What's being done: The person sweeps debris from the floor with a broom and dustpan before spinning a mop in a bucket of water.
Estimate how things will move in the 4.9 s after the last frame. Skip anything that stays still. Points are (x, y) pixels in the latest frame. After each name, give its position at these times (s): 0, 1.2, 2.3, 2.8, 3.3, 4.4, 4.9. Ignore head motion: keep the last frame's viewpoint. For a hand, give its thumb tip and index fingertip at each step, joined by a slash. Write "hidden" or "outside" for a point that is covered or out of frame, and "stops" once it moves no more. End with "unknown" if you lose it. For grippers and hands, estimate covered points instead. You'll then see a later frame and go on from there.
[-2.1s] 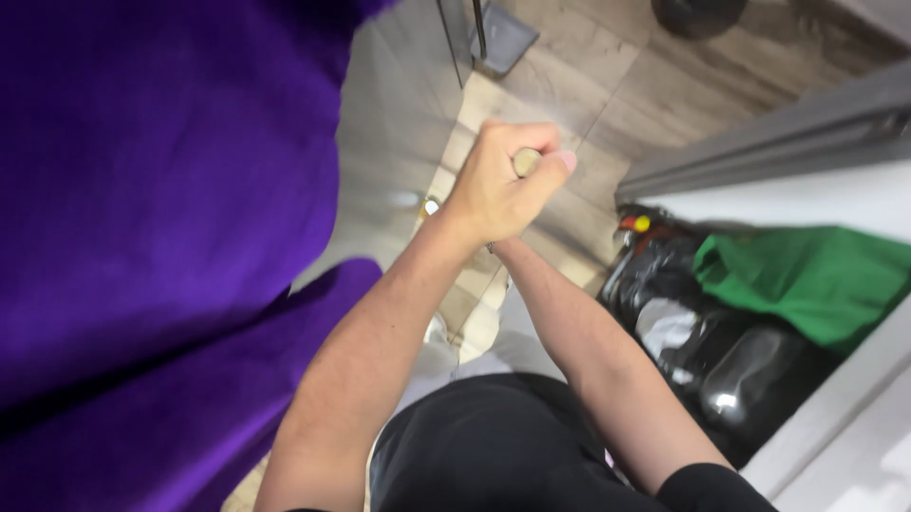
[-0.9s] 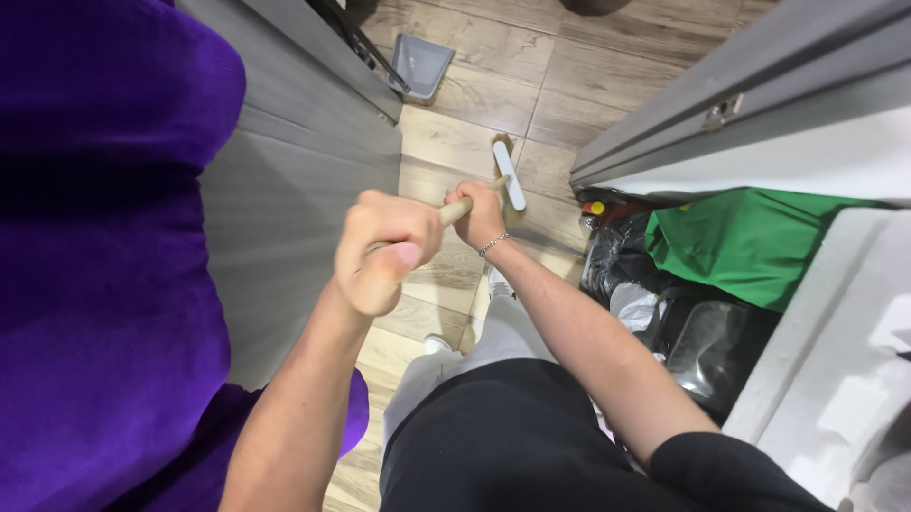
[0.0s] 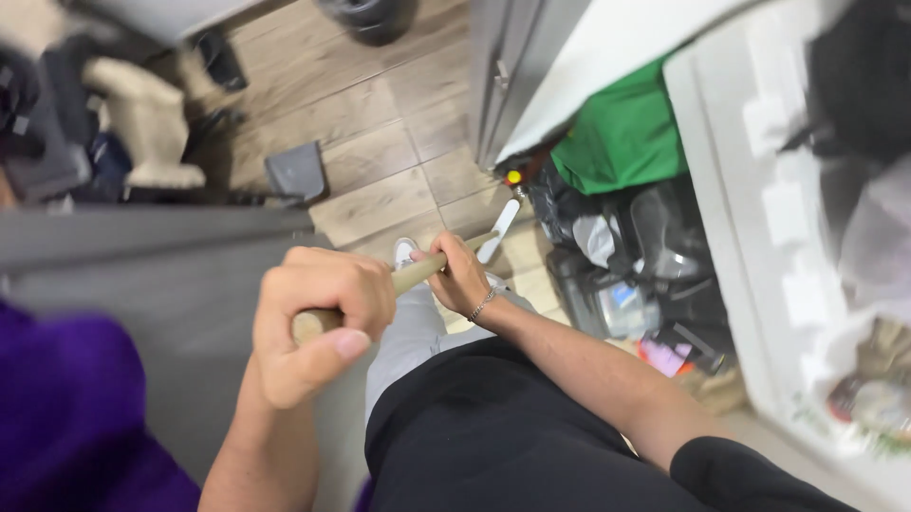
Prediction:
wooden-handled broom with white head: (424, 267) (432, 313) (386, 304) (397, 292) (438, 216) (354, 135) (415, 113)
left hand: (372, 340)/(355, 352) (375, 390)/(328, 379) (332, 412)/(284, 412) (328, 345)/(278, 357) (205, 115)/(224, 141) (158, 181)/(133, 200) (230, 140)/(229, 134)
right hand: (418, 257)/(435, 257) (422, 285)/(425, 294) (387, 278)/(388, 288) (400, 275)/(409, 281) (410, 213)/(420, 220) (345, 154)/(336, 151) (395, 130)/(386, 127)

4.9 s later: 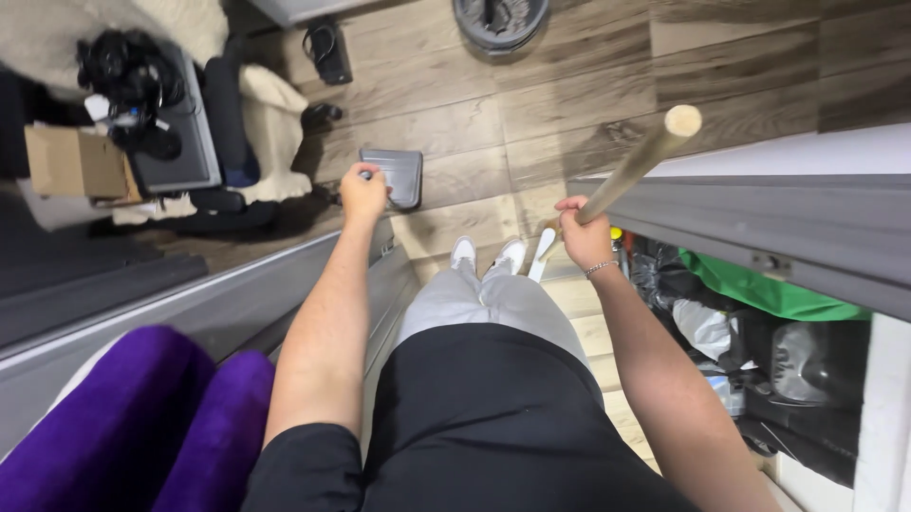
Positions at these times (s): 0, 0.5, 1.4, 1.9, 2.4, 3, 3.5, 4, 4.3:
wooden-handled broom with white head: (595, 205) (627, 208) (533, 338) (470, 340) (468, 285) (464, 314) (484, 331) (479, 313) (474, 308)
gray long-handled dustpan: (394, 178) (492, 138) (536, 147) (519, 158) (516, 182) (518, 180) (520, 178) (522, 171) (527, 165)
left hand: (379, 178)/(379, 172) (499, 123)/(498, 118) (542, 127)/(545, 131) (529, 144)/(528, 148) (529, 165)/(528, 167) (533, 169)/(535, 170) (521, 168)/(524, 169) stops
right hand: (568, 215)/(558, 209) (596, 214)/(589, 205) (552, 315)/(537, 310) (499, 326)/(483, 315) (485, 267)/(475, 263) (486, 297)/(470, 292) (496, 307)/(488, 301) (490, 291)/(483, 285) (488, 286)/(477, 283)

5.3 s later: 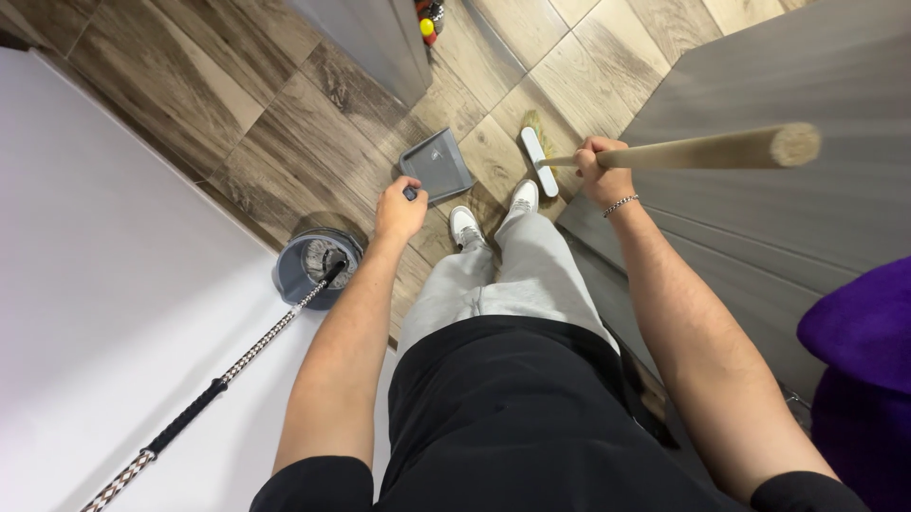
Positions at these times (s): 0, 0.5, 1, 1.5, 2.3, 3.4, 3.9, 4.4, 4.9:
wooden-handled broom with white head: (612, 158) (640, 163) (614, 153) (615, 143) (598, 161) (612, 149) (627, 150) (604, 114) (488, 157)
gray long-handled dustpan: (436, 166) (446, 168) (427, 175) (422, 188) (406, 178) (461, 152) (470, 151) (427, 183) (400, 181)
left hand: (420, 192)/(419, 186) (421, 185)/(420, 179) (423, 208)/(422, 201) (403, 209)/(404, 204) (399, 204)/(399, 197) (368, 222)/(368, 211) (380, 232)/(377, 222) (358, 228)/(358, 225) (393, 203)/(387, 198)
right hand: (580, 153)/(582, 169) (604, 157)/(604, 170) (581, 153)/(581, 165) (580, 147)/(580, 160) (566, 161)/(570, 174) (577, 150)/(577, 165) (587, 151)/(590, 164) (572, 115)/(578, 131) (471, 166)/(477, 162)

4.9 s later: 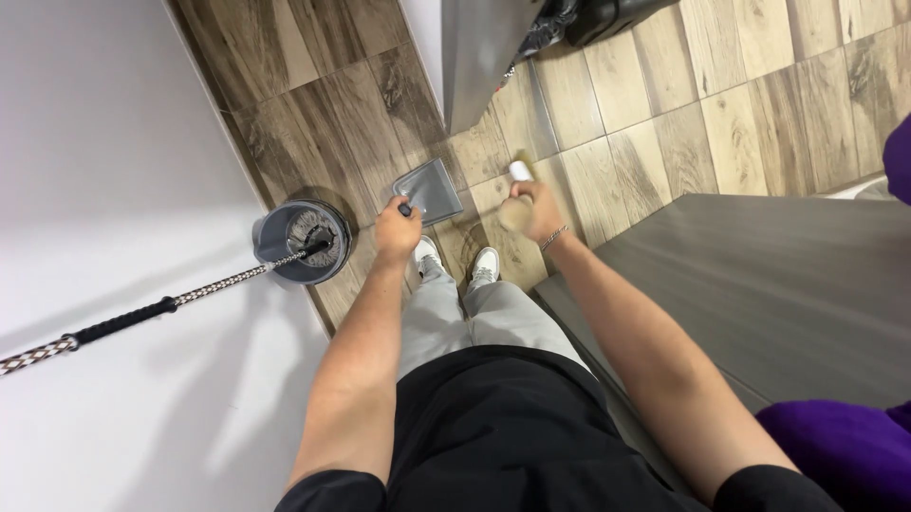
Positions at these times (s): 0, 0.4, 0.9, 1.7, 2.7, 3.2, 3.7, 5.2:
wooden-handled broom with white head: (518, 203) (549, 195) (519, 171) (503, 149) (525, 162) (532, 155) (534, 151) (575, 192)
gray long-handled dustpan: (427, 192) (415, 191) (412, 176) (414, 162) (405, 161) (419, 164) (425, 168) (433, 194)
left hand: (413, 208)/(408, 202) (415, 200)/(409, 196) (417, 198)/(408, 196) (413, 170)/(405, 168) (419, 178)/(411, 171) (418, 185)/(409, 178) (422, 175)/(411, 173) (426, 209)/(420, 204)
right hand: (501, 205)/(507, 204) (511, 190)/(512, 207) (490, 184)/(498, 190) (471, 150)/(467, 166) (488, 162)/(490, 175) (501, 158)/(502, 169) (522, 166)/(522, 164) (551, 189)/(548, 194)

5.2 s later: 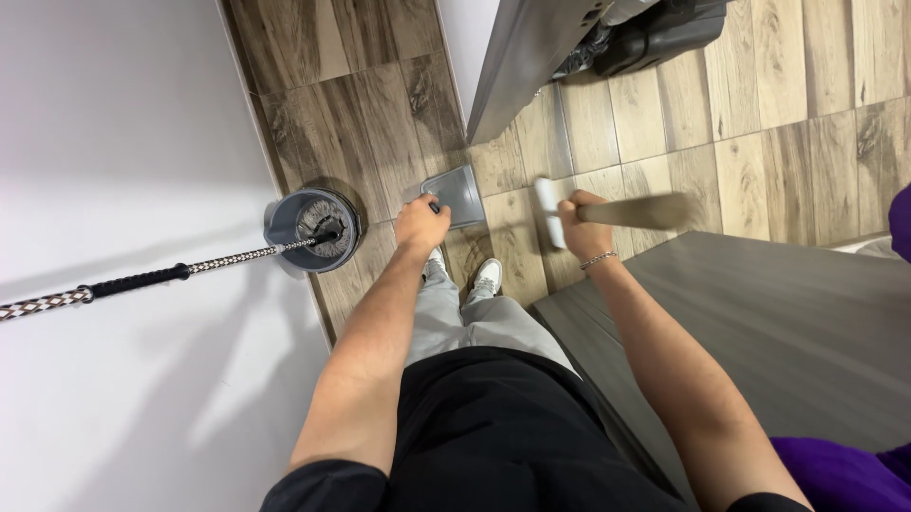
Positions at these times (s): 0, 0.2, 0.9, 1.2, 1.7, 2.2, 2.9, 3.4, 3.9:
wooden-handled broom with white head: (591, 212) (582, 200) (593, 228) (582, 232) (573, 286) (555, 288) (566, 297) (550, 288) (542, 306)
gray long-handled dustpan: (453, 196) (452, 205) (459, 211) (453, 212) (455, 217) (458, 229) (463, 240) (454, 236) (447, 235)
left hand: (444, 210)/(438, 205) (445, 222)/(441, 215) (444, 224)/(440, 221) (442, 232)/(438, 225) (442, 228)/(438, 222) (442, 241)/(440, 232) (445, 247)/(444, 238) (439, 245)/(439, 236) (431, 230)/(429, 224)
right hand: (567, 205)/(564, 210) (576, 211)/(574, 211) (572, 222)/(572, 229) (559, 229)/(564, 235) (553, 264)/(552, 282) (533, 268)/(532, 283) (551, 265)/(542, 288) (529, 274)/(528, 288) (521, 286)/(519, 305)

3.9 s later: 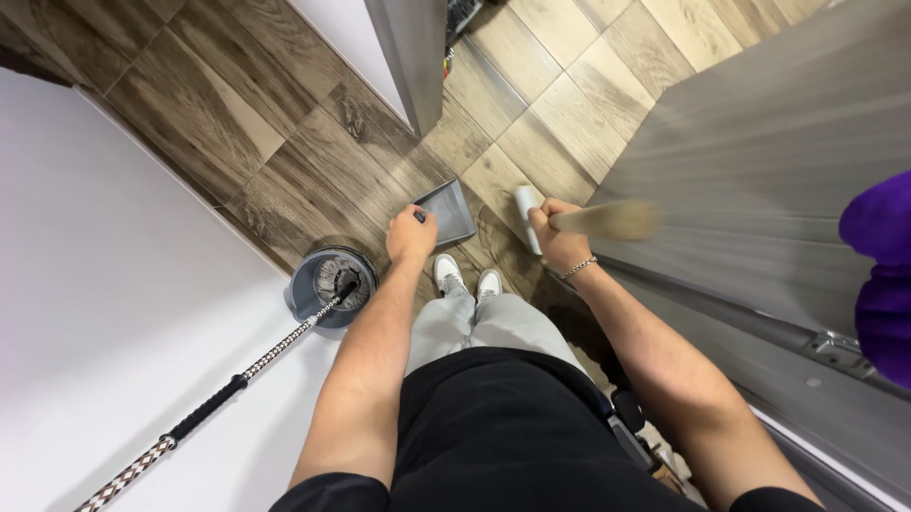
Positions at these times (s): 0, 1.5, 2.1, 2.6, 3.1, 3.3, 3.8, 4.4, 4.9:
wooden-handled broom with white head: (564, 220) (542, 202) (536, 215) (556, 255) (527, 275) (513, 299) (497, 284) (519, 268) (493, 254)
gray long-handled dustpan: (444, 213) (413, 210) (402, 215) (408, 241) (406, 253) (401, 253) (394, 252) (379, 240) (371, 235)
left hand: (426, 217)/(423, 214) (401, 219)/(399, 215) (390, 236)/(387, 230) (393, 239)/(393, 234) (394, 263)/(394, 254) (390, 265)/(390, 256) (379, 264)/(377, 257) (362, 254)/(361, 247) (353, 240)/(352, 237)
right hand: (534, 215)/(542, 232) (513, 198)/(518, 211) (505, 199)/(508, 221) (538, 243)/(537, 267) (497, 254)/(499, 275) (481, 274)/(483, 299) (467, 276)/(472, 288) (497, 260)/(500, 274) (464, 247)/(466, 262)

